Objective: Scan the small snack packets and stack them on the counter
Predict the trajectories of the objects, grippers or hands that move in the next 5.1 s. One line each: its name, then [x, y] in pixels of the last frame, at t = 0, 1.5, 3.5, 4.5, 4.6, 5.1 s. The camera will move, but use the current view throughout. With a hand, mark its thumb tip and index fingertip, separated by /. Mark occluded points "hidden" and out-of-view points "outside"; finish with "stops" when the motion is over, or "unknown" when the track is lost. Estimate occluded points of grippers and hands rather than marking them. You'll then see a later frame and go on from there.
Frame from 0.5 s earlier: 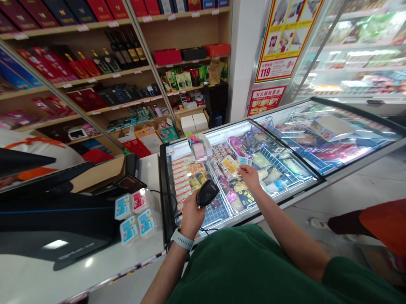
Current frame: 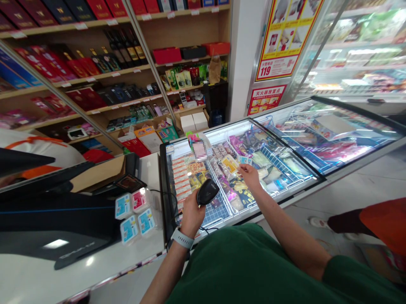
black handheld barcode scanner: [207, 193] [206, 192] [170, 220] [191, 205] [193, 203] [205, 195]
yellow-label snack packet: [230, 165] [230, 165] [126, 230] stops
left hand: [201, 204]/[205, 190] [201, 203]/[204, 189] [170, 234]/[166, 217] [190, 217]/[187, 200] [192, 214]/[190, 198] [201, 207]/[202, 192]
right hand: [238, 168]/[238, 167] [239, 167]/[239, 167] [131, 231]/[131, 232] [180, 196]/[179, 200] [186, 193]/[187, 197] [217, 185]/[215, 184]

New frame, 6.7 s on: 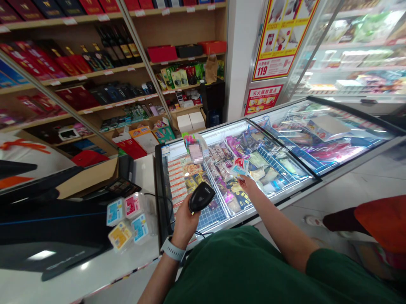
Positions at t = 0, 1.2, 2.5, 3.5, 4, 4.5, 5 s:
black handheld barcode scanner: [201, 198] [200, 199] [193, 195] stops
blue-label snack packet: [238, 171] [232, 174] [222, 169] [214, 171] stops
left hand: [199, 208]/[198, 193] [197, 211]/[196, 193] [189, 205]/[190, 191] stops
right hand: [240, 175]/[243, 175] [234, 175]/[234, 174] [228, 176]/[229, 174] [221, 178]/[221, 176] stops

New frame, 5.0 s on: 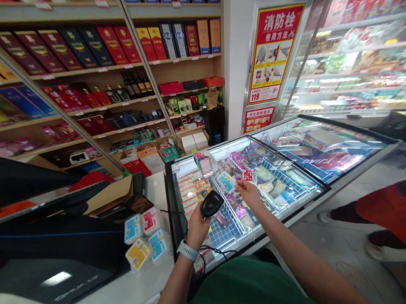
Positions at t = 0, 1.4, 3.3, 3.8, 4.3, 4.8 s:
black handheld barcode scanner: [211, 204] [211, 204] [203, 219] [205, 218] [219, 209] [219, 205]
blue-label snack packet: [226, 182] [226, 182] hidden [159, 242] stops
left hand: [209, 215]/[209, 201] [210, 214]/[210, 200] [202, 233]/[201, 215] [205, 229]/[202, 214] [219, 219]/[215, 205] [217, 215]/[215, 201]

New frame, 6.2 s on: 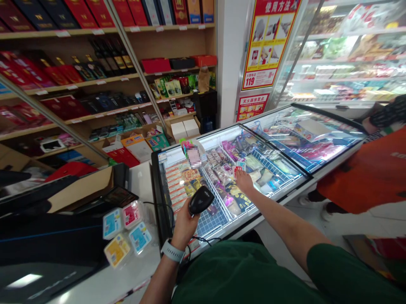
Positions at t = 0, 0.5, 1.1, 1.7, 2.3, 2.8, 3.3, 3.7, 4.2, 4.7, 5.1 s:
red-label snack packet: [239, 171] [239, 173] [242, 177] [237, 186] [236, 188] [233, 190] [234, 182] [230, 178] [229, 175] stops
right hand: [238, 179]/[236, 172] [241, 178]/[240, 173] [250, 180]/[250, 177] [245, 187]/[245, 180] [241, 184]/[240, 180] [235, 189]/[235, 187] [235, 189]/[238, 177] [235, 185]/[235, 179] [236, 181]/[234, 175] [235, 178]/[234, 174] [233, 177]/[233, 173]

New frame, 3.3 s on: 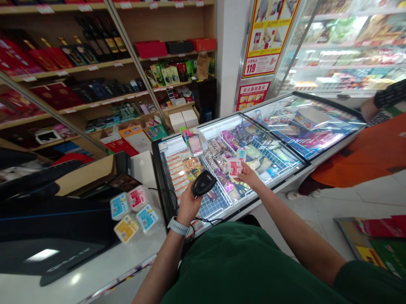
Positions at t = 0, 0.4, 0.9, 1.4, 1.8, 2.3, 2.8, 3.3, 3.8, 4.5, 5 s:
red-label snack packet: [235, 167] [231, 163] [230, 160] [228, 159] [228, 159] [228, 159] [228, 159] [227, 159] [227, 159] [220, 160] [189, 178]
left hand: [202, 194]/[201, 180] [202, 193]/[202, 181] [202, 193]/[202, 182] [202, 194]/[202, 181] [201, 194]/[201, 181] [201, 193]/[202, 181] [201, 195]/[202, 182] [201, 194]/[201, 182] [200, 194]/[201, 181] [198, 196]/[199, 183] [196, 205]/[197, 188]
right hand: [236, 174]/[239, 163] [236, 169]/[236, 164] [237, 165]/[235, 161] [236, 162]/[235, 159] [235, 162]/[234, 159] [235, 162]/[234, 159] [235, 162]/[235, 158] [236, 162]/[234, 158] [235, 162]/[233, 159] [227, 165]/[227, 163] [197, 179]/[200, 183]

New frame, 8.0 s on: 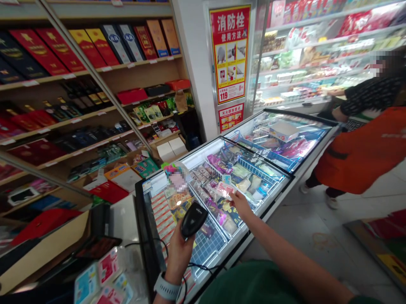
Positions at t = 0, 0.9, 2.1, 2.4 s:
red-label snack packet: [226, 191] [222, 193] [213, 196] [215, 195]
right hand: [229, 194]/[228, 194] [222, 199]/[223, 198] stops

